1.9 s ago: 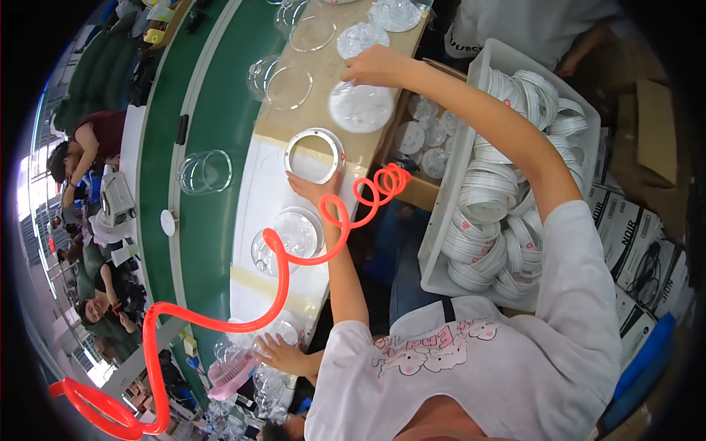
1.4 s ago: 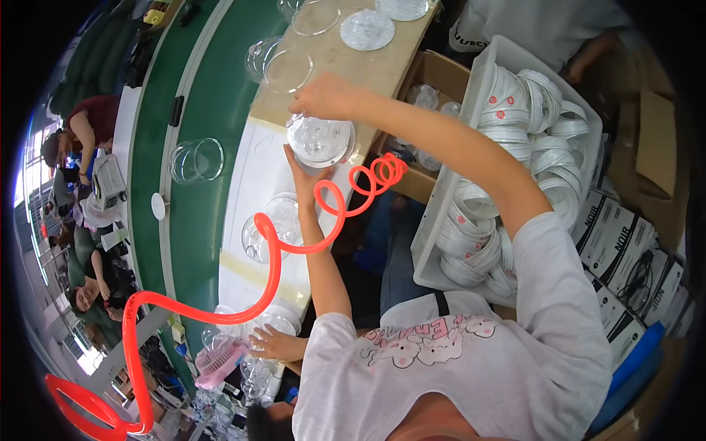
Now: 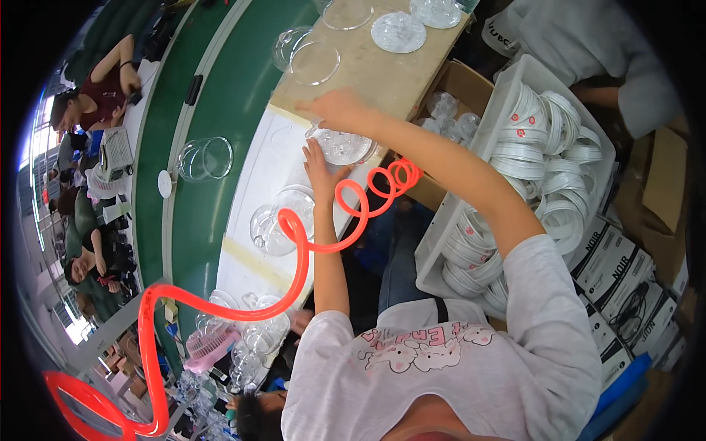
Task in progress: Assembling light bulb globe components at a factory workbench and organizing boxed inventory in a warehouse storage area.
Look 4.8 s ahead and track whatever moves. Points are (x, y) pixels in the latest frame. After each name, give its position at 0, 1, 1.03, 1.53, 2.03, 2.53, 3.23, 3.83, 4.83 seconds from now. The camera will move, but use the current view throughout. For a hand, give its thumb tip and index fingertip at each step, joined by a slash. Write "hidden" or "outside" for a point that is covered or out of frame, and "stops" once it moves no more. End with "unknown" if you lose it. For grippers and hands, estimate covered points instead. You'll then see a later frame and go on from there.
white plastic ring base: (344, 140) (349, 142) (349, 143) (349, 141) (350, 142) (346, 141) (336, 134) (273, 181) (276, 176)
white disc with clear figurine: (343, 139) (349, 139) (349, 139) (348, 138) (349, 139) (346, 137) (331, 131) (267, 181) (271, 178)
assembled clear globe with white base: (284, 222) (284, 222) (284, 222) (284, 222) (284, 222) (284, 222) (290, 214) (282, 256) (273, 270)
left hand: (353, 168)/(312, 138) (363, 166)/(317, 141) (363, 166)/(317, 142) (364, 167)/(319, 141) (363, 166)/(318, 142) (360, 168)/(318, 147) (314, 231)/(274, 259) (292, 239)/(264, 267) (275, 202)/(259, 206)
right hand: (323, 120)/(315, 118) (330, 123)/(324, 124) (330, 123)/(324, 125) (332, 122)/(323, 122) (334, 120)/(327, 121) (343, 122)/(337, 104) (362, 125)/(352, 109) (312, 164)/(288, 150) (368, 247)/(351, 203)

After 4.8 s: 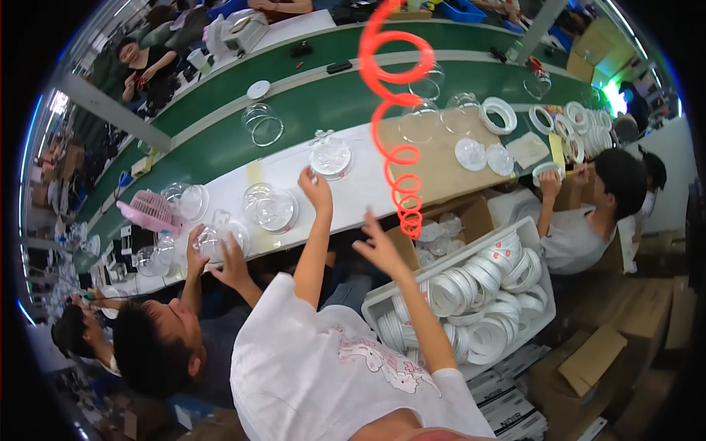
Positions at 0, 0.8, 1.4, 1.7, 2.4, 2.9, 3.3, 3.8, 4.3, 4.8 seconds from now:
clear plastic dome: (263, 123) (254, 130) (319, 100) (368, 129) (352, 192) (357, 193) (357, 188) (365, 169) (313, 139) (315, 150)
left hand: (317, 174)/(305, 166) (249, 116)/(241, 111) (322, 90)/(310, 77) (369, 126)/(363, 118) (367, 184)/(357, 171) (362, 197)/(355, 185) (364, 192)/(364, 178) (324, 189)/(316, 183) stops
right hand: (358, 243)/(372, 209) (473, 145)/(489, 144) (406, 141)/(419, 111) (368, 146)/(379, 113) (368, 188)/(373, 168) (368, 197)/(369, 179) (368, 192)/(373, 179) (380, 158)/(385, 148) (327, 128)/(330, 118) (323, 144)/(325, 136)

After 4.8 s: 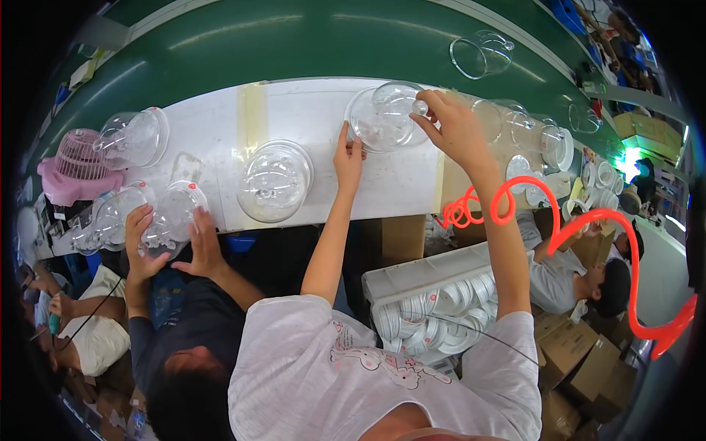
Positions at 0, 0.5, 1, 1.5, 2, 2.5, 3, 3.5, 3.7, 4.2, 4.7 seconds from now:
white plastic ring base: (375, 120) (376, 120) (378, 121) (377, 120) (305, 99) (312, 118) stops
white disc with clear figurine: (378, 118) (380, 118) (381, 119) (381, 118) (303, 95) (308, 83) stops
clear plastic dome: (394, 114) (391, 113) (392, 114) (391, 115) (299, 87) (305, 74) stops
white bin of plastic rings: (439, 308) (439, 308) (439, 308) (439, 308) (439, 308) (439, 308) (443, 317) (444, 332) (448, 340) (465, 363) (476, 361)
left hand: (359, 140)/(347, 123) (359, 139)/(348, 124) (359, 139)/(349, 124) (344, 197)/(345, 186) (343, 196)/(347, 187) (415, 253)/(413, 236) (399, 286)/(400, 274) (405, 286)/(414, 274) (410, 290)/(420, 278) (408, 303)/(418, 294) (395, 300)/(405, 288)
right hand: (415, 116)/(423, 104) (407, 114)/(420, 106) (409, 114)/(424, 106) (409, 150)/(437, 112) (337, 134)/(351, 96) (441, 301)/(443, 293) (418, 350)/(421, 354) (424, 345)/(421, 345) (422, 348)/(417, 348) (428, 368)/(425, 370) (417, 368)/(414, 372)

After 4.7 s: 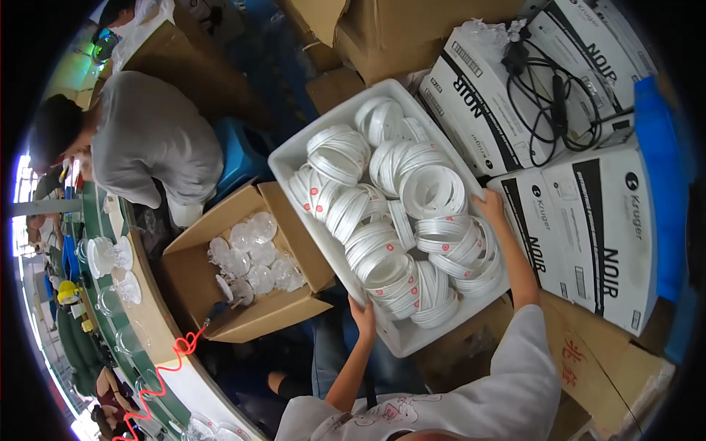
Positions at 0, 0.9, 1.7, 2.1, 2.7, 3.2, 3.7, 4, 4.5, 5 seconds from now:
white bin of plastic rings: (392, 215) (374, 226) (488, 285) (326, 379) (326, 379) (326, 379) (326, 379) hidden hidden hidden
clear plastic dome: (158, 397) (158, 397) (158, 397) (158, 397) (158, 397) (158, 397) (158, 397) (158, 397) (158, 397) outside
left hand: (369, 301)/(352, 288) (370, 287)/(354, 268) (404, 342)/(390, 324) (382, 315)/(374, 301) (247, 361)/(241, 351) (273, 377)/(266, 370) outside unknown
right hand: (473, 197)/(481, 196) (484, 255)/(497, 245) (500, 319)/(502, 326) (497, 303)/(503, 309) outside outside unknown

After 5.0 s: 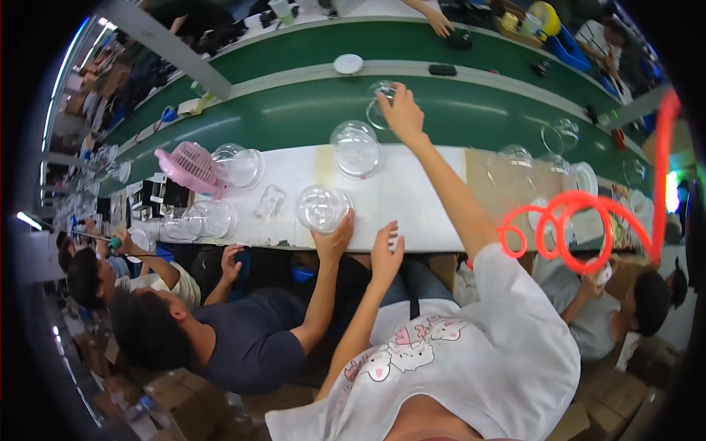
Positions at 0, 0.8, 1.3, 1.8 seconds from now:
white plastic ring base: (357, 155) (352, 163) (354, 160) (302, 196)
white disc with clear figurine: (356, 153) (351, 160) (353, 157) (299, 196)
clear plastic dome: (355, 147) (350, 154) (352, 151) (293, 191)
clear plastic dome: (385, 106) (433, 155) (439, 171) (430, 189)
left hand: (398, 240)/(392, 225) (370, 191)/(326, 179) (369, 182)/(329, 168) (317, 207)/(282, 201)
right hand: (375, 97)/(390, 87) (445, 141)/(453, 137) (443, 167)/(453, 156) (441, 312)/(436, 307)

